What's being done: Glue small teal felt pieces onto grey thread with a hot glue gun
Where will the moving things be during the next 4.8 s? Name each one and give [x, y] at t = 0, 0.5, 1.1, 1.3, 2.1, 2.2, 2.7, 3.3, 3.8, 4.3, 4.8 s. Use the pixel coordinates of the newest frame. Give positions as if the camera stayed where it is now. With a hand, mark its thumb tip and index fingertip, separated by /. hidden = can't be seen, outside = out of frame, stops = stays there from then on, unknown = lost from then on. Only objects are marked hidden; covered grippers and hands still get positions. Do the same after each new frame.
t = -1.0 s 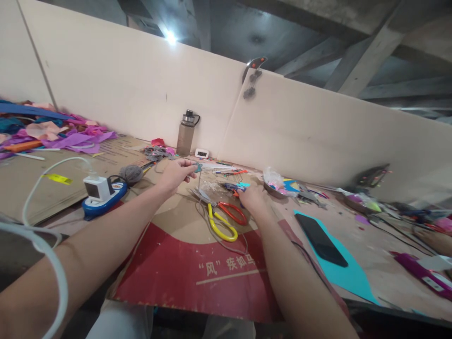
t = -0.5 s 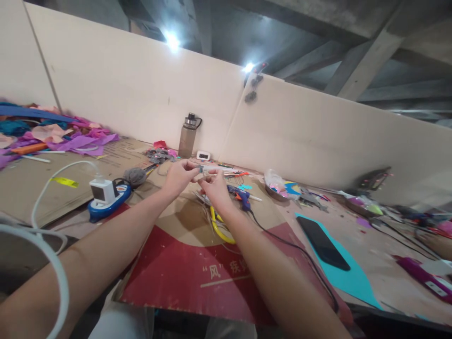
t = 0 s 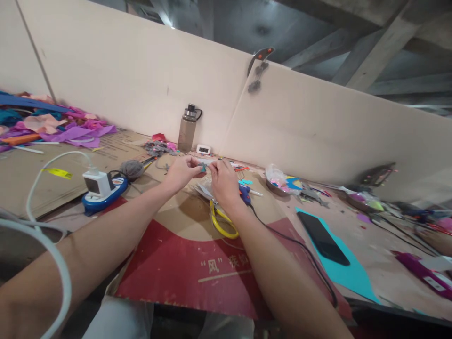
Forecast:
small teal felt piece on grey thread: [203, 168] [206, 172] [207, 173] [207, 173] [209, 176] [209, 176] [210, 177] [209, 176] [208, 176] [211, 177] [214, 177]
left hand: [207, 168]/[201, 166] [212, 172]/[210, 170] [210, 169]/[207, 170] [211, 170]/[206, 169] [214, 175]/[213, 172] [215, 176]/[213, 172] [216, 179]/[216, 176] [214, 172]/[211, 173] [213, 171]/[208, 171] [216, 172]/[212, 171] [217, 177]/[216, 173]

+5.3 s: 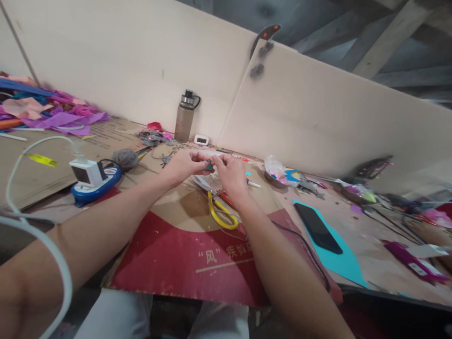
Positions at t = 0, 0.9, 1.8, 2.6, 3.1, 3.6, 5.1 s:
small teal felt piece on grey thread: [210, 167] [208, 167] [209, 166] [204, 162] [206, 163] [208, 165] [197, 153]
left hand: [215, 164]/[213, 163] [212, 166]/[213, 163] [211, 164]/[213, 163] [206, 157]/[204, 157] [209, 158]/[208, 159] [211, 158]/[211, 160] [199, 148]/[195, 152]
right hand: [214, 155]/[211, 163] [212, 162]/[210, 165] [213, 161]/[209, 165] [209, 159]/[206, 166] [211, 159]/[210, 160] [212, 162]/[211, 165] [206, 166]/[204, 172]

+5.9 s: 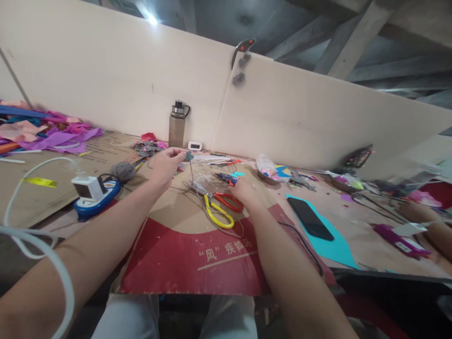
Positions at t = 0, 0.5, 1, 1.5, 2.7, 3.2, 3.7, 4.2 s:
blue hot glue gun: [239, 165] [240, 155] [221, 158] [216, 159] [218, 159] [231, 177] [240, 185] [240, 185]
small teal felt piece on grey thread: [189, 156] [187, 156] [189, 156] [189, 157] [187, 155] [193, 158] [197, 161] [199, 163]
left hand: [189, 152]/[187, 154] [186, 152]/[184, 156] [187, 153]/[185, 155] [189, 154]/[185, 156] [185, 152]/[184, 154] [192, 155]/[191, 156] [194, 161]/[195, 160] [199, 160]/[196, 163]

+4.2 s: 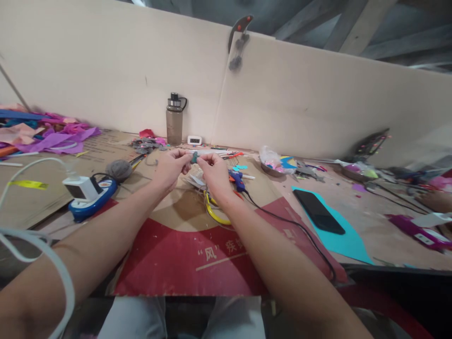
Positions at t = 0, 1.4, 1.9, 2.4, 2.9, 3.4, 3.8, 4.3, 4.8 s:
small teal felt piece on grey thread: [195, 157] [201, 162] [199, 165] [203, 165] [202, 166] [206, 166] [205, 167] [202, 169] [201, 167]
left hand: [195, 155]/[192, 158] [202, 160]/[199, 161] [200, 163]/[197, 163] [203, 162]/[202, 163] [201, 162]/[201, 165] [192, 161]/[193, 167] [202, 159]/[201, 166] [204, 164]/[202, 166] [202, 163]/[200, 163]
right hand: [198, 158]/[199, 160] [205, 160]/[204, 163] [203, 162]/[202, 165] [205, 163]/[207, 164] [205, 163]/[208, 166] [208, 164]/[212, 167] [209, 164]/[210, 167] [204, 165]/[205, 168] [206, 163]/[207, 160]

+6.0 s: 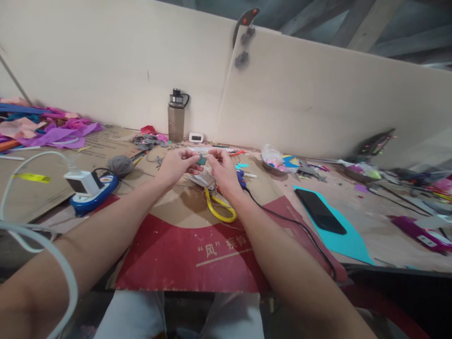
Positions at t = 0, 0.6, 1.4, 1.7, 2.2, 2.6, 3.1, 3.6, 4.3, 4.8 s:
blue hot glue gun: [241, 178] [241, 178] [229, 171] [237, 151] [216, 152] [216, 153] [216, 153] [215, 153] [224, 150] [219, 153]
small teal felt piece on grey thread: [202, 160] [191, 153] [189, 153] [186, 152] [188, 154] [189, 155] [190, 155] [190, 156] [189, 153] [191, 156]
left hand: [202, 157]/[199, 158] [192, 152]/[188, 153] [188, 150]/[187, 152] [186, 149]/[184, 152] [189, 150]/[186, 155] stops
right hand: [209, 156]/[208, 154] [208, 161]/[206, 165] [234, 176]/[236, 178] [231, 164]/[230, 157] [214, 167]/[213, 160] [214, 167]/[213, 156] [214, 168]/[213, 156] [214, 168]/[212, 157] [218, 163]/[219, 161] [215, 167]/[215, 159]

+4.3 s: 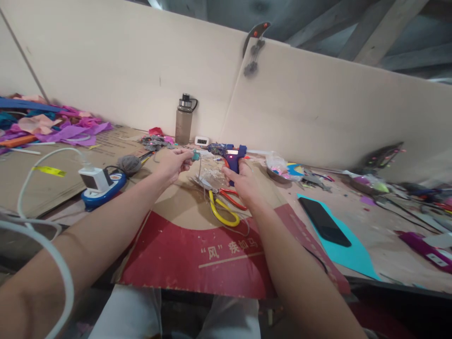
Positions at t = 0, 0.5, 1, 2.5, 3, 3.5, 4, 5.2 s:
blue hot glue gun: [232, 154] [226, 157] [229, 156] [248, 182] stops
small teal felt piece on grey thread: [196, 155] [198, 159] [194, 156] [203, 164] [205, 166] [207, 168] [208, 168] [205, 165]
left hand: [196, 154]/[193, 156] [198, 155]/[195, 157] [196, 154]/[193, 156] [203, 164]/[202, 164] [205, 166]/[204, 167] [208, 169]/[209, 168] [210, 168]/[212, 168] [208, 162]/[204, 163]
right hand: [224, 167]/[225, 165] [221, 170]/[221, 162] [228, 168]/[226, 161] [211, 160]/[210, 164] [212, 162]/[209, 165] [212, 159]/[210, 164] [212, 160]/[210, 170] [209, 162]/[210, 173]

